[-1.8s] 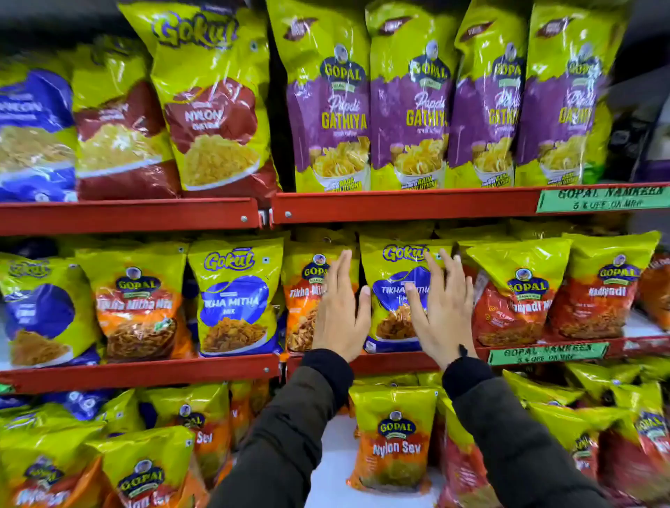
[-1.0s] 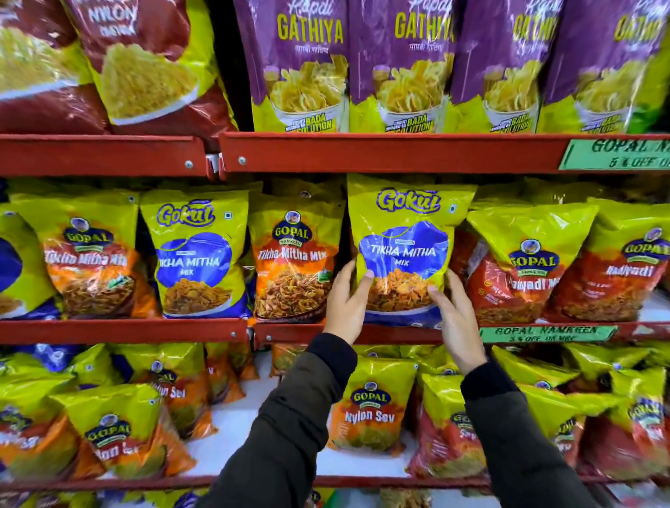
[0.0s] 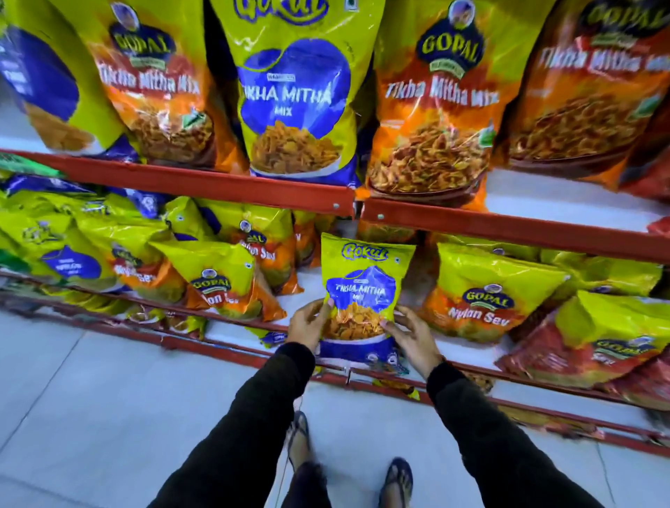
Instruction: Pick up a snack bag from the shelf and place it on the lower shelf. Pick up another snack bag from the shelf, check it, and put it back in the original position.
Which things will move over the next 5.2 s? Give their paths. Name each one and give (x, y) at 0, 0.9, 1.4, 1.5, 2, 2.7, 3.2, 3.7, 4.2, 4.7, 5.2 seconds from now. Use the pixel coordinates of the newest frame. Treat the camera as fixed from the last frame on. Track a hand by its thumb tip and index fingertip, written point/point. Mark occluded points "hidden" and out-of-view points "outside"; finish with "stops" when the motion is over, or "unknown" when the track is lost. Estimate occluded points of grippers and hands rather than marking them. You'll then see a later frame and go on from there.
yellow and orange Gopal Tikha Mitha Mix bag: (152, 84) (152, 84) (152, 84) (142, 75) (131, 76) (256, 112) (457, 245) (488, 264) (628, 162) (619, 123) (617, 114)
left hand: (337, 303)/(337, 310) (301, 198)/(296, 167) (92, 43)/(54, 10) (88, 51)/(58, 40) (54, 44)/(70, 62) (86, 24)/(106, 47) (359, 150)/(364, 178) (403, 188)/(410, 202) (626, 7)/(568, 72) (608, 18)/(586, 50) (541, 163)/(554, 129)
right hand: (383, 327)/(386, 315) (343, 199)/(356, 166) (163, 46)/(210, 34) (175, 52)/(222, 53) (167, 46)/(189, 57) (371, 20)/(339, 57) outside/(610, 210) outside/(669, 261) outside outside outside

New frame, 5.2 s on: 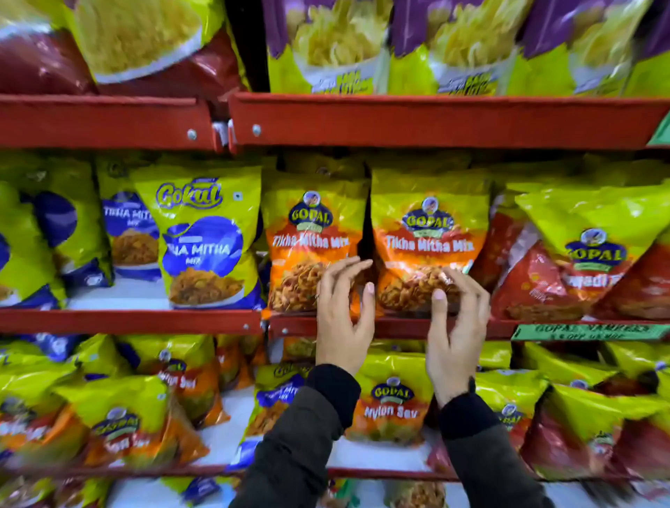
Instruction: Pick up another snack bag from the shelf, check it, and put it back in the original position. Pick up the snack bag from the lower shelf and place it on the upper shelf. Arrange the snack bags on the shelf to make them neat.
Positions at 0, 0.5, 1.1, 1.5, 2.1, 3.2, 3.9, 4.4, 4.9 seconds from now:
yellow and blue Gokul Tikha Mitha Mix bag: (272, 411) (295, 416) (299, 419) (249, 425) (95, 221) (124, 242) (91, 242) stops
yellow and blue Gokul Tikha Mitha Mix bag: (204, 239) (204, 239) (204, 239) (204, 239) (204, 239) (204, 239) (186, 239) (187, 238) (207, 241)
left hand: (367, 283)/(369, 262) (263, 390)/(254, 395) (257, 400)/(254, 399) (169, 446)/(170, 430) outside (14, 188)/(40, 203) (140, 176)/(145, 172) (146, 169)/(151, 179) (272, 171)/(251, 148)
right hand: (444, 292)/(446, 273) (322, 398)/(323, 395) (300, 410)/(309, 401) (238, 459)/(261, 423) (60, 253)/(97, 215) (117, 181)/(123, 196) (248, 174)/(242, 180) (267, 169)/(273, 172) (368, 183)/(377, 176)

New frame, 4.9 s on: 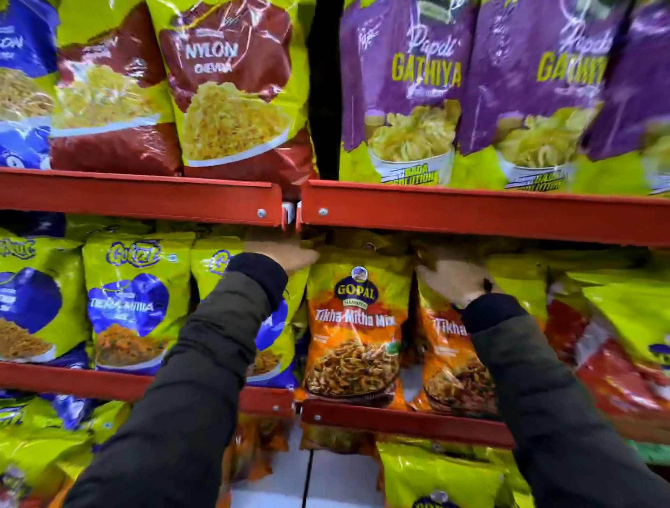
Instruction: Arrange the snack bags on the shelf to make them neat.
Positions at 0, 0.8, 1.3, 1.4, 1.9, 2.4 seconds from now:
left hand: (322, 246)/(302, 223) (322, 255)/(319, 251) (323, 248)/(313, 239) (321, 252)/(318, 234) (436, 300)/(423, 328) (432, 321)/(420, 320)
right hand: (416, 264)/(424, 256) (419, 259)/(417, 260) (413, 254)/(414, 254) (419, 251)/(418, 246) (530, 327)/(536, 302) (533, 339)/(507, 347)

